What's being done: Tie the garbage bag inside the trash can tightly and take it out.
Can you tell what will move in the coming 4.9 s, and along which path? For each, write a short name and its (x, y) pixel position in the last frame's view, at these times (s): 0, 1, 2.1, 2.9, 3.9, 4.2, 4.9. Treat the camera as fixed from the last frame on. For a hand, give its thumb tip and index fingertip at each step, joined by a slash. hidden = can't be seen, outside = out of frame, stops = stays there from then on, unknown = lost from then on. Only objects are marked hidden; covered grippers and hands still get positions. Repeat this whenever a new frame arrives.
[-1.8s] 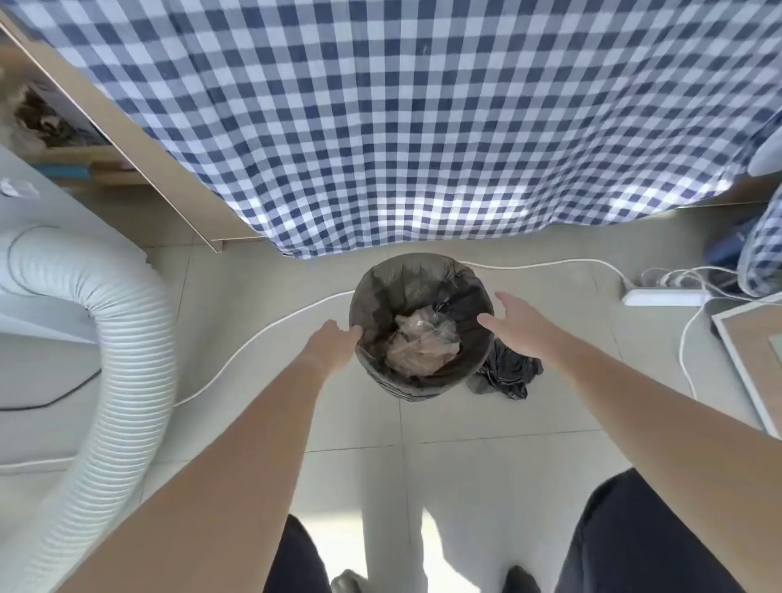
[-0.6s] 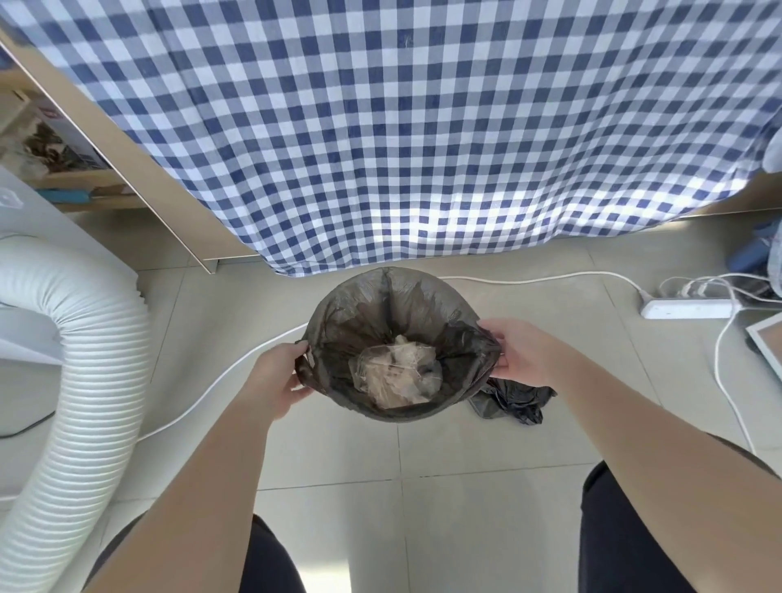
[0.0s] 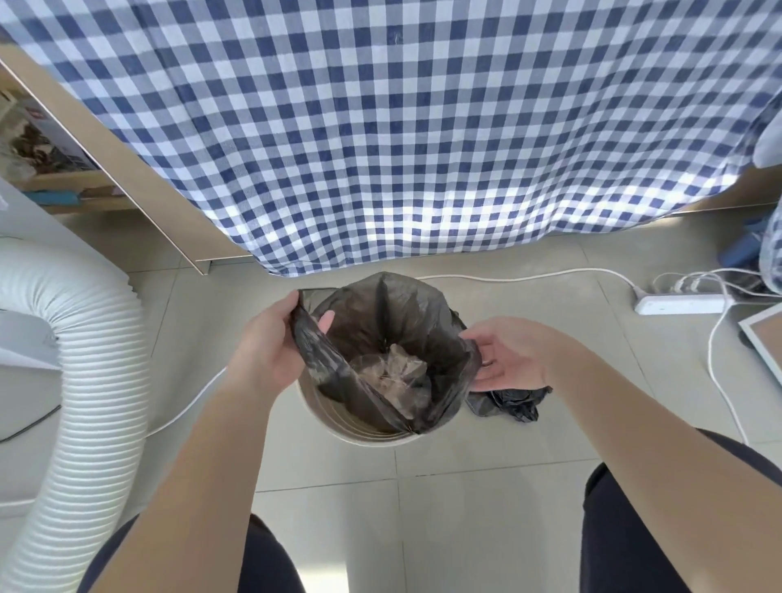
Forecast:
filled black garbage bag: (389, 355) (369, 356) (384, 345) (386, 382) (386, 376) (381, 383) (370, 350)
left hand: (302, 295)/(314, 297) (286, 310)/(290, 306) (344, 259)/(360, 236) (383, 275)/(406, 275) (362, 300)/(372, 317) (371, 299)/(392, 317) (264, 336)/(253, 325)
right hand: (460, 343)/(453, 349) (455, 321)/(454, 329) (435, 248)/(417, 214) (400, 291)/(396, 312) (399, 306)/(387, 314) (395, 310)/(387, 295) (476, 300)/(467, 308)

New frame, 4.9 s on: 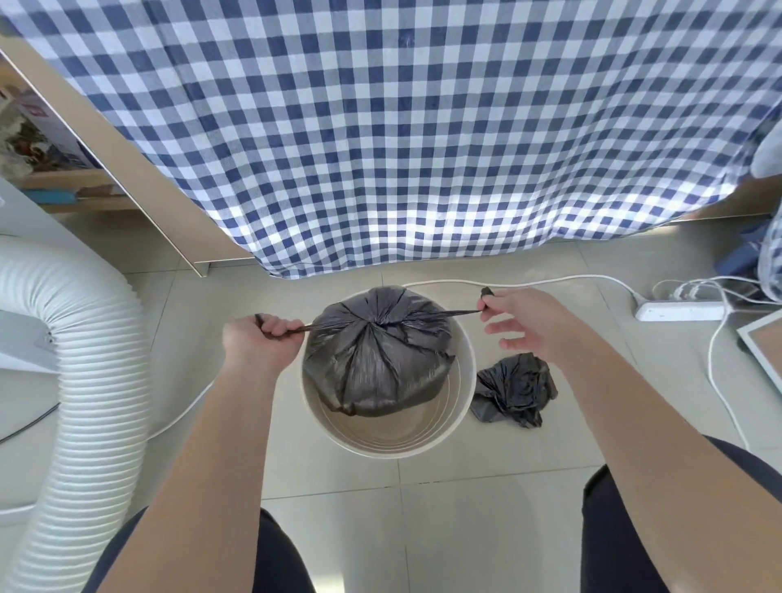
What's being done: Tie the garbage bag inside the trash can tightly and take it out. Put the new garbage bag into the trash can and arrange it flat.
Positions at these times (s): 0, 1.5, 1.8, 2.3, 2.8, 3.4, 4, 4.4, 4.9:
filled black garbage bag: (379, 351) (404, 356) (488, 289) (608, 326) (620, 376) (612, 379) stops
empty black garbage bag: (513, 389) (513, 389) (513, 389) (513, 389) (513, 389) (513, 389) (511, 380) (501, 385) (523, 245)
white round trash can: (389, 377) (387, 378) (387, 370) (387, 365) (391, 357) (393, 357) (399, 357) stops
left hand: (269, 337)/(258, 325) (317, 355)/(323, 345) (310, 352)/(321, 343) (313, 346)/(320, 340) (320, 343)/(327, 336) (322, 345)/(328, 336) (324, 348)/(329, 336) (324, 347)/(329, 335) (326, 349)/(337, 336)
right hand: (485, 301)/(476, 310) (424, 321)/(425, 317) (503, 262)/(510, 262) (607, 321)/(610, 322) (620, 387)/(638, 389) (571, 338)/(578, 327) (501, 409)/(509, 376) (509, 385)/(512, 391) (553, 235)/(552, 245)

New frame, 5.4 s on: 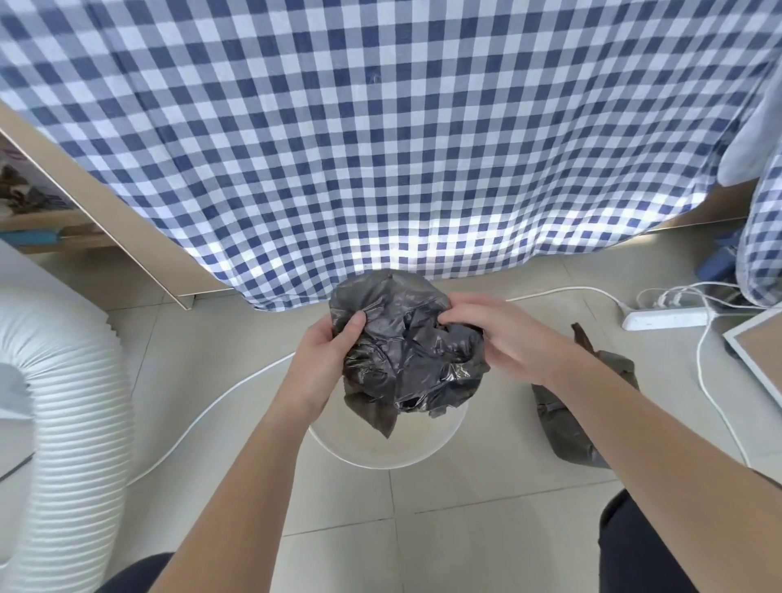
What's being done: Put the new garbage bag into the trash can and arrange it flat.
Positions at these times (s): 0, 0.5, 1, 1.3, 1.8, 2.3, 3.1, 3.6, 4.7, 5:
empty black garbage bag: (403, 346) (406, 362) (396, 368) (375, 350) (371, 351) (361, 330) (364, 339) (368, 393) (381, 379) (389, 378)
left hand: (362, 315)/(372, 313) (383, 303)/(367, 292) (272, 296)/(278, 304) (238, 286)/(253, 294) (318, 248)/(335, 263) (324, 290)/(321, 278) (284, 317)/(236, 302) (277, 336)/(273, 312) (312, 351)/(312, 351) (315, 342)/(321, 349)
right hand: (438, 317)/(417, 319) (444, 312)/(439, 322) (482, 294)/(478, 308) (497, 298)/(494, 310) (386, 313)/(387, 328) (423, 271)/(411, 270) (425, 334)/(405, 319) (457, 351)/(431, 320) (478, 335)/(457, 316) (461, 354)/(476, 370)

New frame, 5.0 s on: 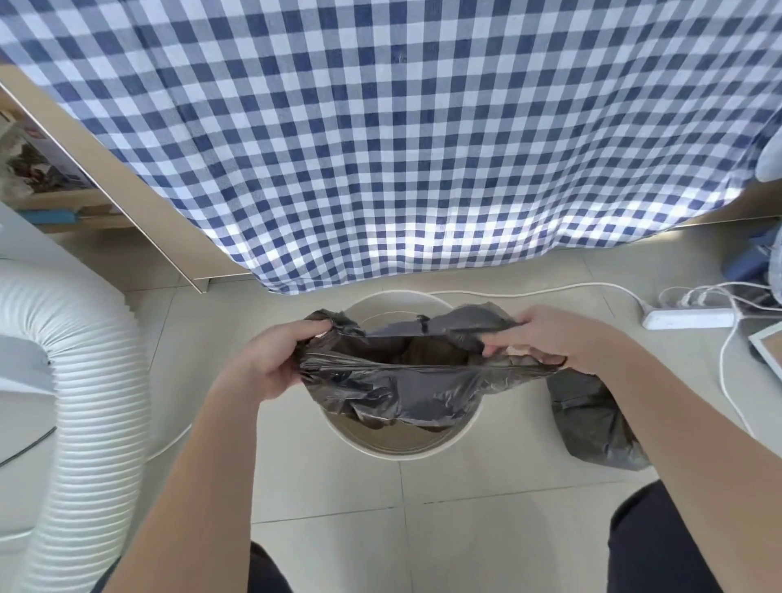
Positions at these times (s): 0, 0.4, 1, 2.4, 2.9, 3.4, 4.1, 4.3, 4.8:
empty black garbage bag: (406, 367) (403, 363) (389, 358) (404, 339) (404, 341) (410, 347) (416, 351) (414, 353) (416, 340)
left hand: (332, 329)/(338, 336) (303, 327)/(286, 329) (300, 313)/(310, 328) (335, 299)/(312, 303) (344, 293)/(340, 304) (341, 285)/(338, 304) (339, 298)/(333, 322) (349, 341)/(344, 358) (336, 373)/(342, 371)
right hand: (480, 346)/(495, 363) (475, 318)/(469, 314) (469, 286)/(457, 303) (450, 300)/(466, 284) (423, 280)/(437, 255) (443, 277)/(448, 285) (469, 309)/(478, 326) (469, 314)/(466, 330) (495, 348)/(493, 354)

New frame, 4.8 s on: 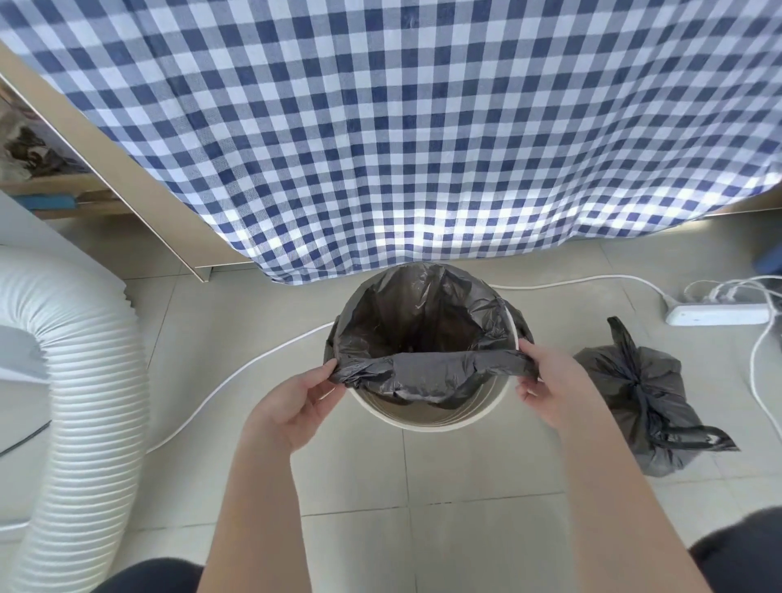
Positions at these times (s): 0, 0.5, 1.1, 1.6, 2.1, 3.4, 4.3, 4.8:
empty black garbage bag: (425, 335) (425, 340) (421, 341) (422, 348) (419, 355) (418, 338) (422, 336) (427, 343)
left hand: (339, 369)/(346, 367) (336, 373)/(343, 377) (344, 393)/(347, 374) (357, 407)/(353, 384) (363, 400)/(354, 383) (358, 387)/(360, 377) (338, 330)/(343, 316) (343, 318)/(355, 321)
right hand: (511, 345)/(508, 351) (514, 348)/(511, 357) (510, 377)/(502, 355) (501, 391)/(490, 355) (495, 399)/(482, 370) (495, 357)/(482, 353) (500, 297)/(503, 313) (497, 339)/(488, 336)

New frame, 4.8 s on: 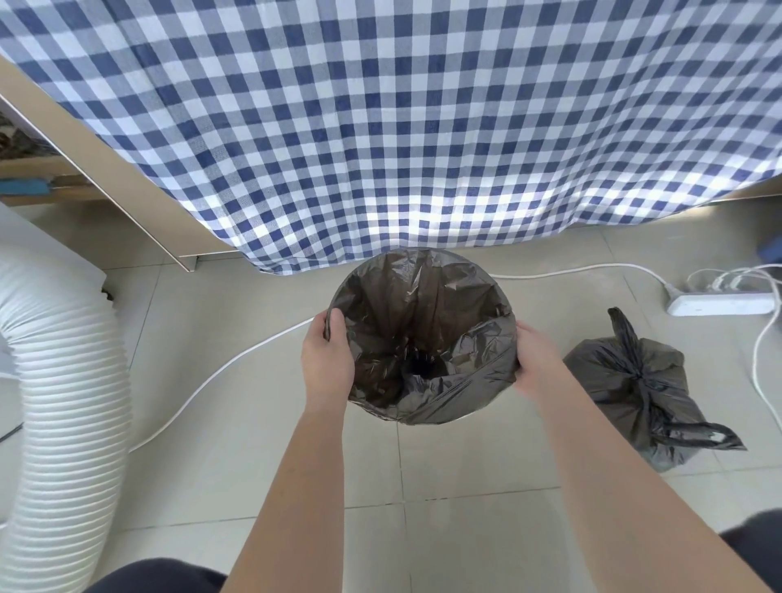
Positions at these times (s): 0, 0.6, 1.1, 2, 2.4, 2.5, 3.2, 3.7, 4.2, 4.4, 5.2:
empty black garbage bag: (423, 336) (422, 334) (446, 354) (436, 357) (438, 356) (438, 357) (440, 360) (434, 360) (438, 360) (422, 358) (420, 361)
white round trash can: (423, 337) (420, 339) (439, 363) (441, 365) (448, 370) stops
left hand: (333, 312)/(346, 313) (335, 333)/(345, 318) (348, 341)/(358, 321) (407, 397)/(398, 360) (424, 386)/(401, 362) (413, 366)/(412, 363) (396, 328)/(430, 317) (415, 365)/(434, 362) (345, 375)/(349, 361) (321, 370)/(333, 352) (326, 362)/(339, 350)
right hand: (497, 332)/(487, 328) (423, 360)/(417, 349) (446, 374)/(441, 368) (462, 399)/(465, 374) (448, 387)/(460, 382) (458, 369)/(453, 370) (431, 373)/(432, 370) (459, 347)/(442, 331) (534, 326)/(533, 331) (519, 335)/(520, 342) (514, 339)/(513, 338)

